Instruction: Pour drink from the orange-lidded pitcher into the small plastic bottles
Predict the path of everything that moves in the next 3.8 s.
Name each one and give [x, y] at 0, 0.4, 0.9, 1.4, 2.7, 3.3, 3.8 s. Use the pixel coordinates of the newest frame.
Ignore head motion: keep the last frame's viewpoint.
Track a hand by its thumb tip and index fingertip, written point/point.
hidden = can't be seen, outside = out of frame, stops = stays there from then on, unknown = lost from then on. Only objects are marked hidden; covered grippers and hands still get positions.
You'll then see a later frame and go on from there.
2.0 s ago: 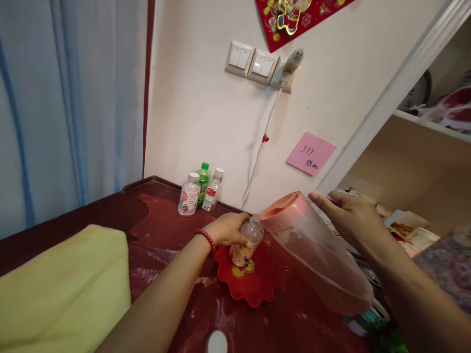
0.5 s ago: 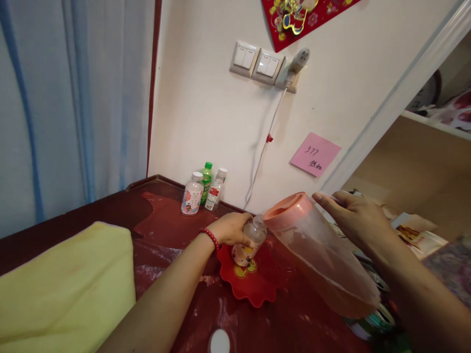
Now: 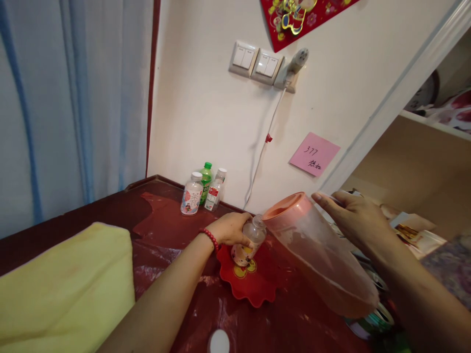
orange-lidded clear pitcher: [319, 254] [303, 249] [323, 260] [323, 266] hidden [377, 291] [377, 291]
small clear bottle with yellow cartoon label: [249, 241] [246, 240] [252, 236] [254, 234] [253, 234] [256, 237] [260, 239]
left hand: [253, 250]/[255, 225] [251, 246]/[254, 225] [253, 238]/[257, 219] [256, 237]/[257, 216] [252, 235]/[255, 213] [257, 237]/[258, 216] [261, 242]/[263, 225]
right hand: [315, 194]/[336, 216] [322, 203]/[340, 226] [378, 230]/[377, 255] [394, 264]/[376, 280] unknown

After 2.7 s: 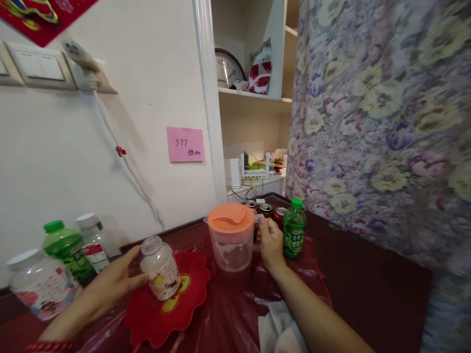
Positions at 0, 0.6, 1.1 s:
left hand: [154, 274]/[157, 243] [157, 274]/[158, 246] [157, 278]/[163, 252]

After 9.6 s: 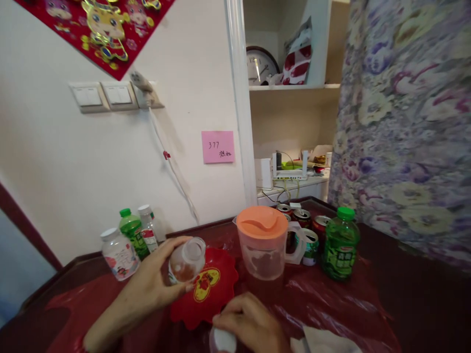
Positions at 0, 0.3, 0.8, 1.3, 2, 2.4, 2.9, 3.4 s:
small clear bottle with yellow cartoon label: [186, 262] [205, 291] [215, 308] [215, 308] [216, 312] [216, 313] [217, 313] [211, 307]
white bottle cap: [223, 341] [242, 301] [237, 305] [238, 310] [238, 317] [238, 316] [239, 313] [233, 307]
left hand: [193, 280]/[190, 240] [202, 322]/[217, 268] [206, 343]/[229, 283] [212, 329]/[232, 280] [210, 329]/[233, 285] [204, 331]/[231, 286] [209, 330]/[234, 288] [207, 321]/[226, 277]
right hand: [219, 348]/[215, 317] [247, 315]/[242, 290] [243, 318]/[236, 297] [246, 325]/[237, 306] [244, 328]/[236, 313] outside/[234, 296] outside/[243, 282] outside/[239, 286]

